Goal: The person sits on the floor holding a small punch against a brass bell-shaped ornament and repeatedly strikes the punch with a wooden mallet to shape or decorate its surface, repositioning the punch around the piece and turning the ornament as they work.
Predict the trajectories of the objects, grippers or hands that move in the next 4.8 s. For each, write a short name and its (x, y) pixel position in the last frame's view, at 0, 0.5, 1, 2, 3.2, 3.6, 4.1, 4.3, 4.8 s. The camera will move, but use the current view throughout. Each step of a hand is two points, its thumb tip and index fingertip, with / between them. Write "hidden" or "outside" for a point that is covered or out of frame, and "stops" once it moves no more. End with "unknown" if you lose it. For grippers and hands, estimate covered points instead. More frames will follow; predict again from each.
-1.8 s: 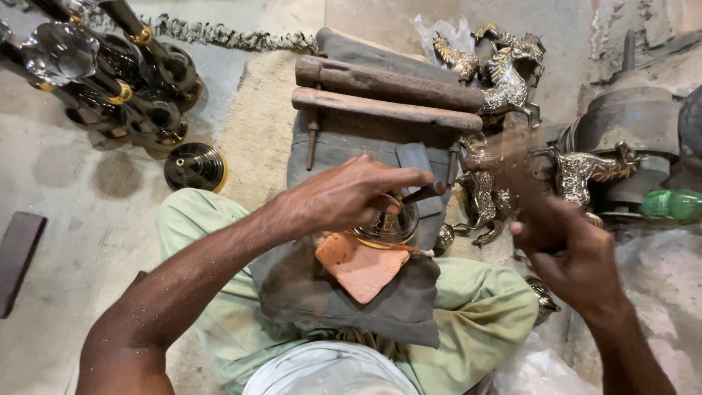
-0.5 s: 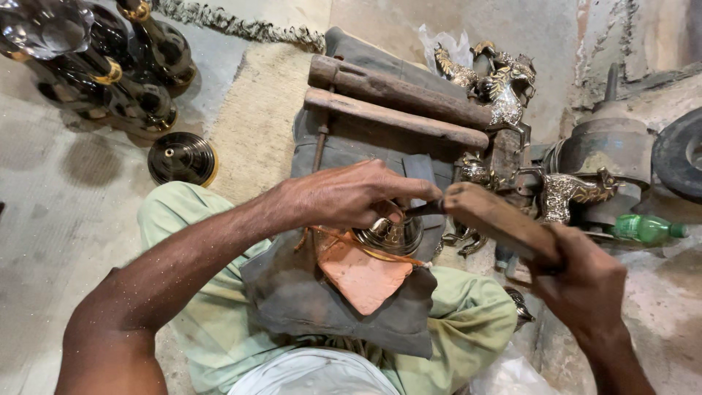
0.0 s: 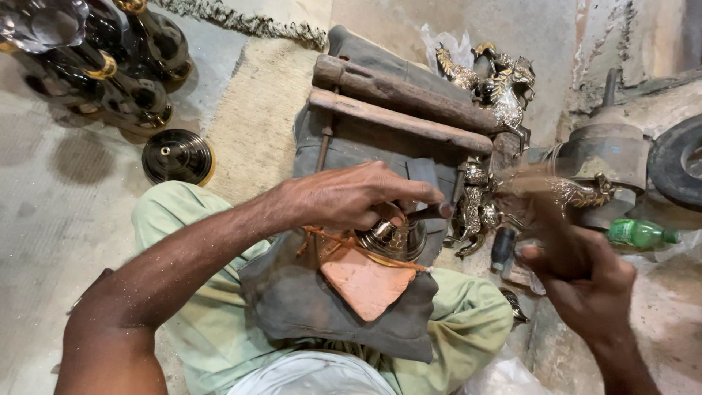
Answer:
wooden mallet: (548, 219) (579, 226) (512, 222) (507, 223) (495, 235) (488, 240) (523, 229) (513, 229) (496, 235)
small metal punch: (428, 213) (426, 209) (421, 207) (433, 210) (451, 232) stops
left hand: (400, 219)/(449, 203) (390, 212)/(438, 200) (390, 211)/(439, 194) (421, 245)/(442, 196) (423, 248)/(462, 221) (421, 249)/(460, 222) (414, 251)/(458, 224) (419, 254)/(461, 226) (413, 250)/(457, 226)
right hand: (529, 260)/(562, 230) (540, 253)/(571, 235) (547, 253)/(576, 228) (489, 280)/(510, 251) (512, 280)/(529, 244) (508, 279)/(526, 246) (502, 274)/(522, 243) (501, 272)/(522, 241) (505, 265)/(528, 237)

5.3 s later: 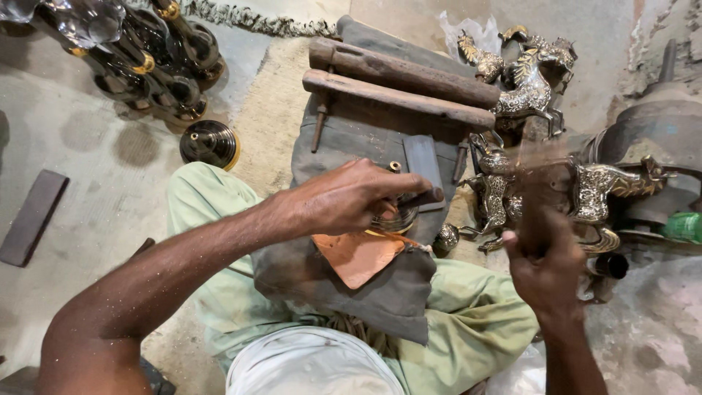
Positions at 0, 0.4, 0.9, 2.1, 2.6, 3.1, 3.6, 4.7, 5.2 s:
wooden mallet: (537, 192) (520, 209) (541, 210) (556, 214) (519, 213) (558, 203) (507, 206) (577, 175) (501, 195)
small metal punch: (422, 199) (421, 200) (417, 201) (408, 198) (403, 195) (400, 195) (397, 191) (391, 183) (388, 178)
left hand: (386, 212)/(428, 189) (385, 212)/(428, 188) (378, 215)/(426, 189) (374, 209)/(421, 187) (374, 204)/(416, 181) (373, 203)/(412, 183) (369, 200)/(407, 181) (359, 188)/(407, 176) (355, 183)/(403, 172)
right hand: (507, 233)/(537, 211) (502, 235)/(529, 216) (506, 241)/(535, 215) (506, 249)/(537, 218) (509, 244)/(536, 210) (513, 235)/(546, 203) (512, 231)/(533, 201) (516, 226)/(545, 192) (528, 223)/(540, 188)

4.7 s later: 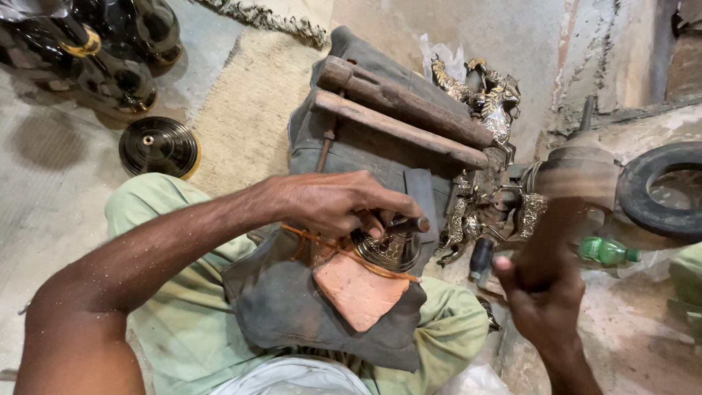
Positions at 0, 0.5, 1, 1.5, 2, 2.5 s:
wooden mallet: (557, 225) (492, 235) (551, 222) (542, 200) (475, 212) (491, 245)
small metal punch: (408, 226) (404, 221) (402, 213) (399, 206) (396, 201) (407, 153)
brass bell-shaped ornament: (389, 242) (389, 242) (389, 242) (389, 242) (389, 242) (377, 224)
left hand: (370, 227)/(426, 222) (367, 221)/(421, 217) (379, 230)/(421, 207) (374, 227)/(413, 198) (376, 220)/(409, 186) (403, 192)/(401, 177)
right hand: (500, 263)/(529, 236) (512, 262)/(530, 235) (509, 259)/(528, 225) (506, 255)/(527, 210) (521, 263)/(525, 209) (459, 278)/(477, 260)

